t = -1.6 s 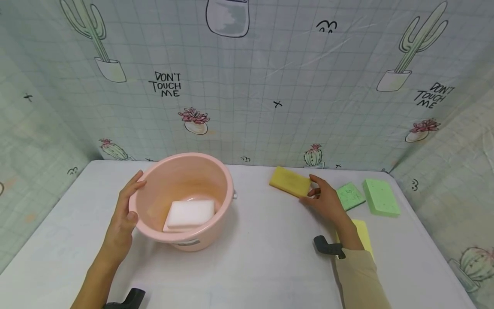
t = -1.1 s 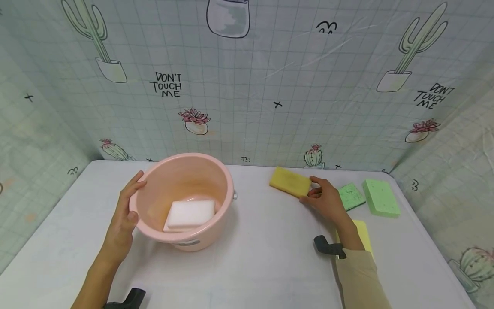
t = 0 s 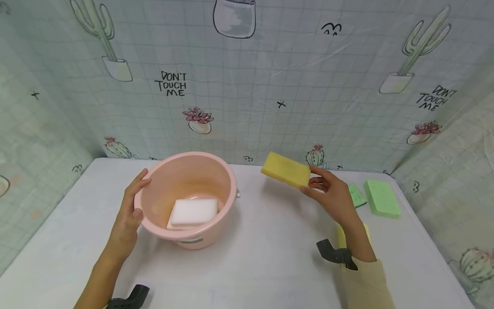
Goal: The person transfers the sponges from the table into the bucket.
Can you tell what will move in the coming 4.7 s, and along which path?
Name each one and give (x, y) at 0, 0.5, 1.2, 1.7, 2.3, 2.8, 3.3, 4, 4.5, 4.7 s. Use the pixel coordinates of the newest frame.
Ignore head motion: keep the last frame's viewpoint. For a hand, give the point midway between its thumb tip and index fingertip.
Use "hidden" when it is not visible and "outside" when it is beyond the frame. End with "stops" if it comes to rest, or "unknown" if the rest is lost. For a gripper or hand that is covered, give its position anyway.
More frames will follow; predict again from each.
golden yellow sponge: (286, 170) (271, 164) (217, 167) (192, 174) (184, 175) (181, 173) (179, 171) (189, 175) (189, 180) (196, 188)
right hand: (304, 178) (293, 173) (243, 173) (215, 177) (202, 173) (200, 169) (197, 164) (204, 170) stops

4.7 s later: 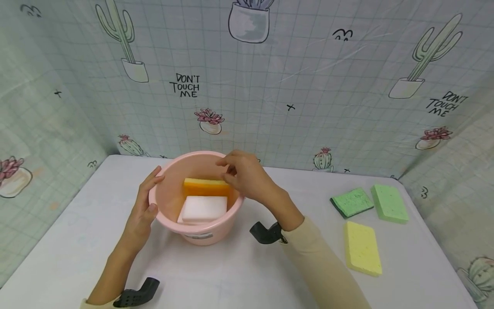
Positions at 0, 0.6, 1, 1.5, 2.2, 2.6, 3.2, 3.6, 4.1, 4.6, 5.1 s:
pale yellow sponge: (363, 248) (363, 248) (363, 248) (363, 248) (363, 248) (363, 248) (361, 245) (351, 245) (331, 240) (318, 243) (316, 243)
right hand: (218, 172) (237, 171) (275, 177) (321, 194) (354, 223) (371, 227) (369, 232) (362, 236) (348, 240) (334, 244) (330, 247)

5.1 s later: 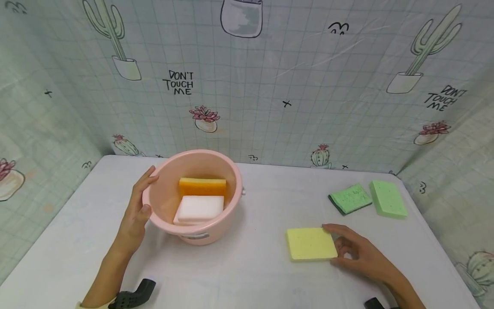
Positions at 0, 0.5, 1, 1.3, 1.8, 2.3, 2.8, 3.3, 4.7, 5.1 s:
pale yellow sponge: (311, 244) (311, 244) (311, 244) (311, 244) (310, 239) (305, 222) (292, 206) (274, 192) (190, 194) (187, 195)
right hand: (328, 245) (327, 244) (326, 247) (326, 246) (326, 240) (324, 225) (312, 211) (295, 197) (210, 192) (204, 192)

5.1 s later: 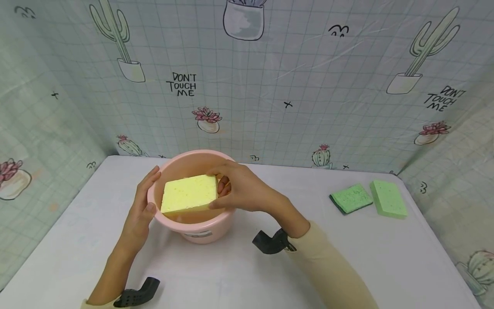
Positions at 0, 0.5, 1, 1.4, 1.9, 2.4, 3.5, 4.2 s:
pale yellow sponge: (190, 194) (188, 194) (197, 207) stops
right hand: (207, 191) (201, 192) (204, 185) (216, 180) (250, 179) (283, 181) (340, 194) (375, 202)

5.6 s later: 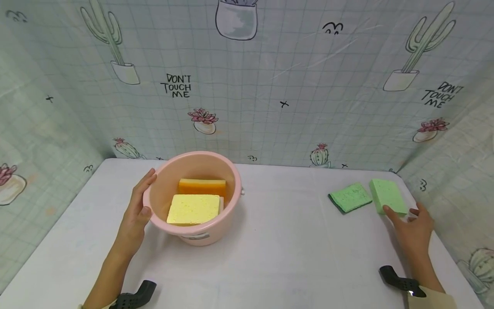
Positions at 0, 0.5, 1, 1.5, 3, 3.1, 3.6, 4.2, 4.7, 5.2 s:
thick light green sponge: (387, 197) (389, 197) (388, 197) (386, 198) (379, 181) (376, 181) (356, 176) (328, 170) (302, 168) (266, 170)
right hand: (405, 207) (396, 208) (395, 208) (396, 209) (392, 193) (389, 194) (369, 190) (342, 184) (318, 181) (282, 182)

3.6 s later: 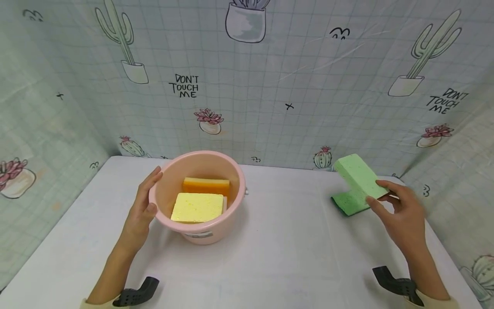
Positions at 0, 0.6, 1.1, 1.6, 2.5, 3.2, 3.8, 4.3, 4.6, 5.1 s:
thick light green sponge: (360, 179) (333, 172) (308, 169) (272, 170) (213, 180) (195, 195) (192, 201) (192, 202) (197, 204) (197, 204)
right hand: (373, 193) (346, 187) (322, 183) (287, 183) (229, 189) (207, 199) (203, 203) (200, 197) (202, 191) (224, 181)

